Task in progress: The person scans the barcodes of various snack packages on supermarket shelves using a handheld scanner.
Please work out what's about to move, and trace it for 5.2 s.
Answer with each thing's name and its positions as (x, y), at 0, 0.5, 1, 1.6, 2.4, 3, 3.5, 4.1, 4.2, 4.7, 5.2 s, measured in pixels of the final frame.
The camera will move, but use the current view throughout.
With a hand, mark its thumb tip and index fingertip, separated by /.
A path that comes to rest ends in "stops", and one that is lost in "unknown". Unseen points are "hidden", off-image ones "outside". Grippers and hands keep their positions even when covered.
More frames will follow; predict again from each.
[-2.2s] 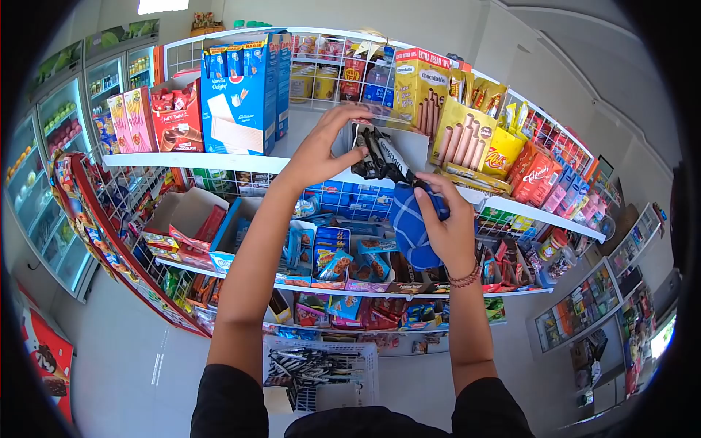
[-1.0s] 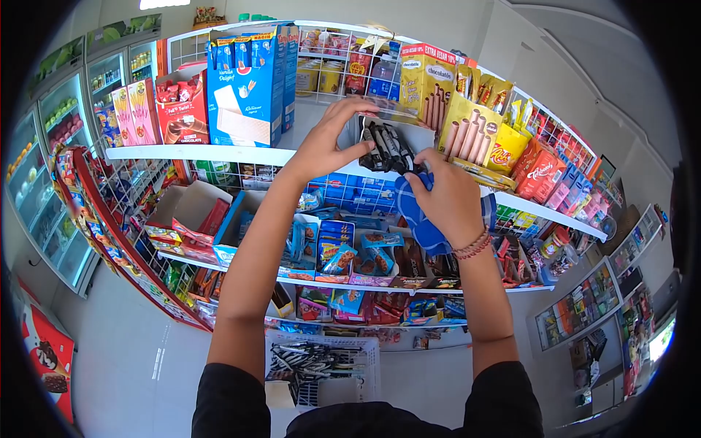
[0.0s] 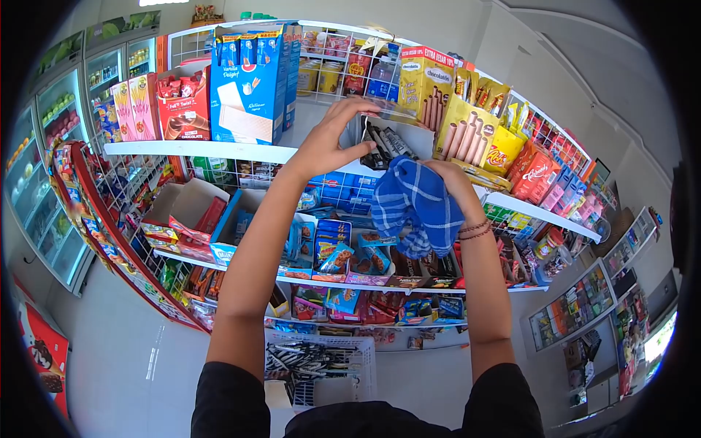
blue plaid cloth: (416, 206) (432, 225) (420, 301) (378, 384) (366, 391) (352, 363) (357, 368) (379, 358) (370, 367) (362, 371) (368, 366)
black and white Chocolatos wafer stick: hidden hidden hidden hidden (319, 357) (356, 368) (353, 359) (346, 355) (346, 359) (331, 372) (323, 373)
left hand: (374, 145)/(379, 110) (372, 144)/(379, 109) (363, 149)/(365, 106) (324, 374)/(320, 370) (327, 373)/(330, 374) (349, 399)/(348, 394) (344, 387)/(341, 377) (336, 383)/(331, 373) (336, 383)/(329, 373) (326, 382)/(321, 374) (311, 383)/(306, 376)
right hand: (427, 168)/(417, 165) (430, 183)/(427, 180) (418, 264)/(410, 251) (390, 360)/(372, 369) (387, 374)/(366, 378) (362, 365)/(355, 354) (362, 370)/(355, 354) (371, 366)/(373, 347) (363, 377)/(359, 361) (355, 377)/(354, 362) (358, 367)/(361, 356)

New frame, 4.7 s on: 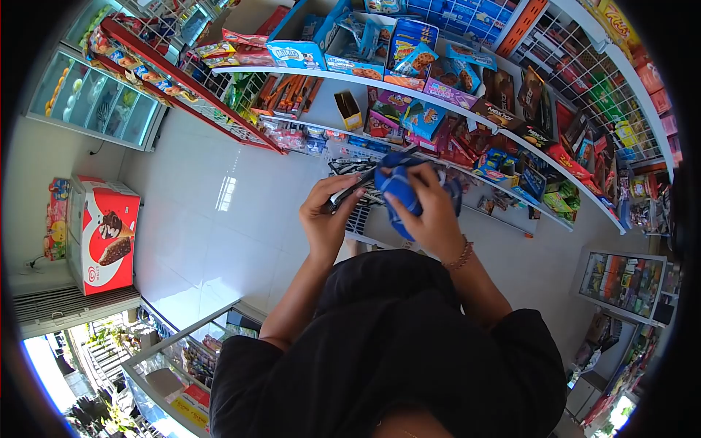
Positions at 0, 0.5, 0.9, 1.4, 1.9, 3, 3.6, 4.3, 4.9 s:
blue plaid cloth: (407, 191) (418, 187) (449, 172) (409, 195) (423, 203) (472, 202) (477, 202) (538, 92) outside
black and white Chocolatos wafer stick: (368, 181) (357, 180) (354, 153) (386, 150) (394, 165) (430, 88) (439, 97) outside hidden
left hand: (359, 193)/(354, 180) (339, 189)/(336, 180) (317, 179)/(325, 175) (385, 201)/(386, 196) (392, 171)/(388, 156) (402, 54)/(405, 52) (398, 52)/(400, 47) unknown
right hand: (396, 195)/(401, 174) (404, 185)/(413, 171) (445, 164)/(452, 149) (399, 204)/(405, 173) (411, 215)/(417, 177) (471, 200)/(482, 177) (488, 177)/(490, 146) (590, 62)/(577, 58) unknown

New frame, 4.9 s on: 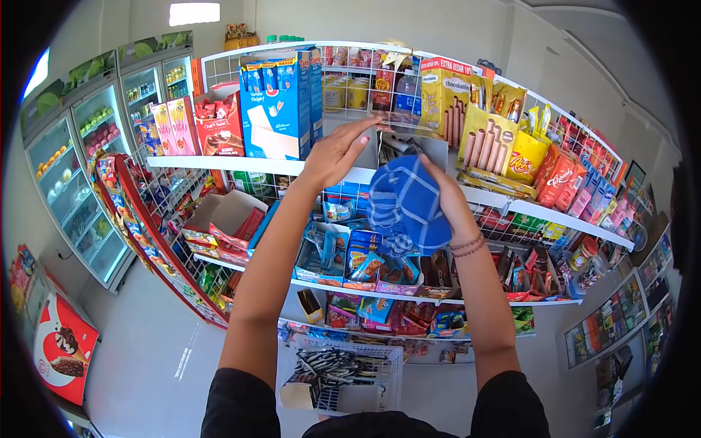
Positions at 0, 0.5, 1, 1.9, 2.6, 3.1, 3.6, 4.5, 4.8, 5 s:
blue plaid cloth: (407, 206) (419, 230) (392, 223) (395, 288) (387, 403) (379, 418) (386, 387) (374, 363) (393, 334) (399, 335)
black and white Chocolatos wafer stick: hidden hidden hidden hidden hidden hidden (352, 369) (375, 352) (383, 355) (391, 348)
left hand: (366, 138)/(377, 119) (367, 140)/(377, 119) (368, 140)/(376, 119) (358, 145)/(362, 122) (340, 371)/(343, 372) (329, 360)/(336, 366) (351, 381)/(358, 385) (369, 380)/(370, 376) (370, 377)/(373, 374) (377, 374)/(378, 370)
right hand: (430, 163)/(411, 167) (423, 188)/(423, 169) (391, 181)/(392, 159) (396, 258)/(384, 243) (395, 384)/(388, 391) (390, 399)/(381, 405) (402, 367)/(383, 372) (382, 358)/(376, 355) (399, 334)/(394, 329) (408, 334)/(404, 329)

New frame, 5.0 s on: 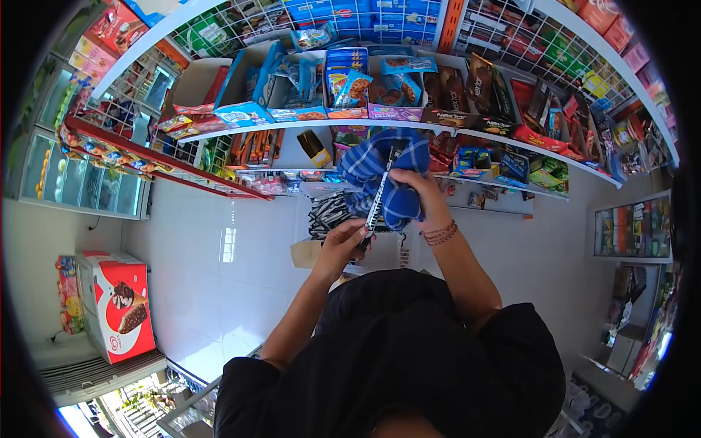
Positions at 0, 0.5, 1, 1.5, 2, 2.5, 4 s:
blue plaid cloth: (386, 175) (376, 208) (365, 225) (365, 232) (393, 223) (389, 200) (348, 9)
black and white Chocolatos wafer stick: (379, 195) (379, 200) (362, 217) (354, 195) (299, 169) (314, 163) outside
left hand: (365, 230)/(370, 224) (337, 208)/(340, 201) (353, 188)/(351, 180) (345, 183)/(343, 174) (274, 147)/(279, 143) (297, 144)/(303, 149) (327, 206)/(334, 199)
right hand: (396, 174)/(394, 166) (379, 214)/(383, 196) (365, 241)/(367, 213) (364, 245)/(368, 217) (387, 232)/(394, 207) (357, 230)/(345, 207) outside

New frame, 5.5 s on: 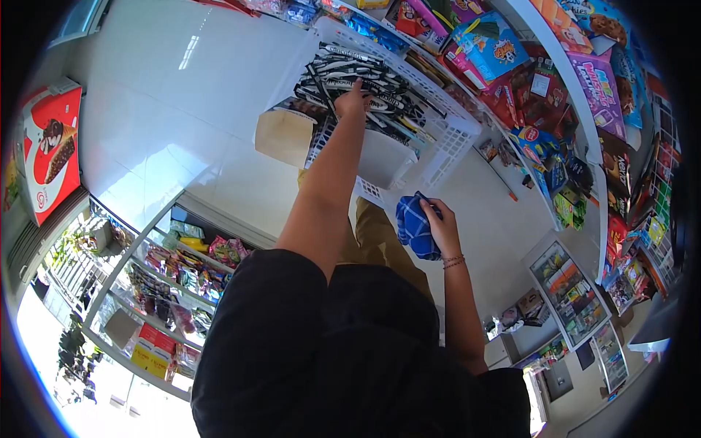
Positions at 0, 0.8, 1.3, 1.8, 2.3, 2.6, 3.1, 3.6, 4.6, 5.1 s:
blue plaid cloth: (417, 227) (413, 211) (515, 322) (598, 377) (536, 387) (563, 398) (585, 388) (583, 389) (561, 379) (531, 370)
black and white Chocolatos wafer stick: hidden (457, 225) (505, 310) (529, 361) (538, 323) (573, 330) (547, 358) (538, 372) (558, 326) (602, 279)
left hand: (356, 80)/(362, 92) (416, 269)/(416, 248) (424, 332)/(428, 309) (448, 364)/(474, 339) (448, 359)/(490, 336) (475, 376)/(516, 350) (489, 386)/(530, 365) (494, 397)/(502, 378) (500, 364)/(527, 333) (525, 335)/(546, 298)
right hand: (425, 202)/(424, 203) (485, 213)/(456, 190) (505, 358)/(536, 292) (577, 399)/(600, 362) (512, 394)/(546, 382) (547, 403)/(579, 392) (580, 396)/(597, 377) (575, 395)/(591, 381) (540, 385)/(568, 375) (514, 379)/(545, 360)

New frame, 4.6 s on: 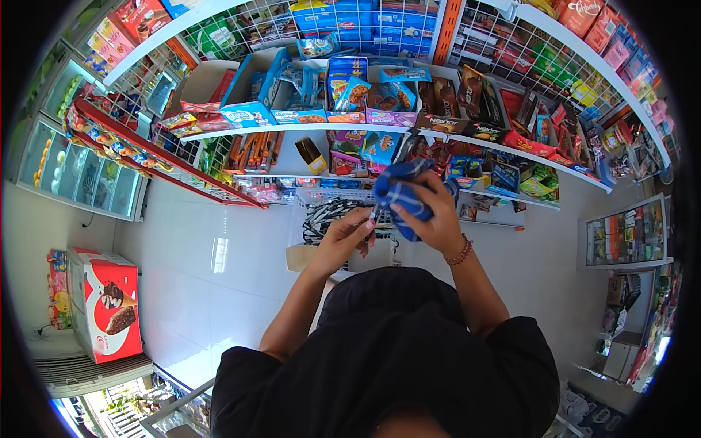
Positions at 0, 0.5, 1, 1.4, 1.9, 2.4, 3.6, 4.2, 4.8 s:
blue plaid cloth: (410, 197) (394, 214) (421, 207) (398, 235) (397, 134) (359, 21) (390, 185) (397, 233) (384, 238)
black and white Chocolatos wafer stick: (387, 192) (384, 162) (376, 162) (392, 120) outside outside outside outside hidden
left hand: (371, 223)/(379, 208) (359, 202)/(372, 192) (358, 194)/(376, 189) (379, 162)/(391, 146) (362, 42)/(382, 26) outside outside outside (336, 203)/(334, 194)
right hand: (398, 210)/(401, 190) (389, 224)/(392, 203) (415, 213)/(420, 194) (395, 210)/(386, 196) (399, 80)/(377, 78) outside (404, 156)/(382, 160) (414, 212)/(399, 211) (403, 209)/(389, 212)

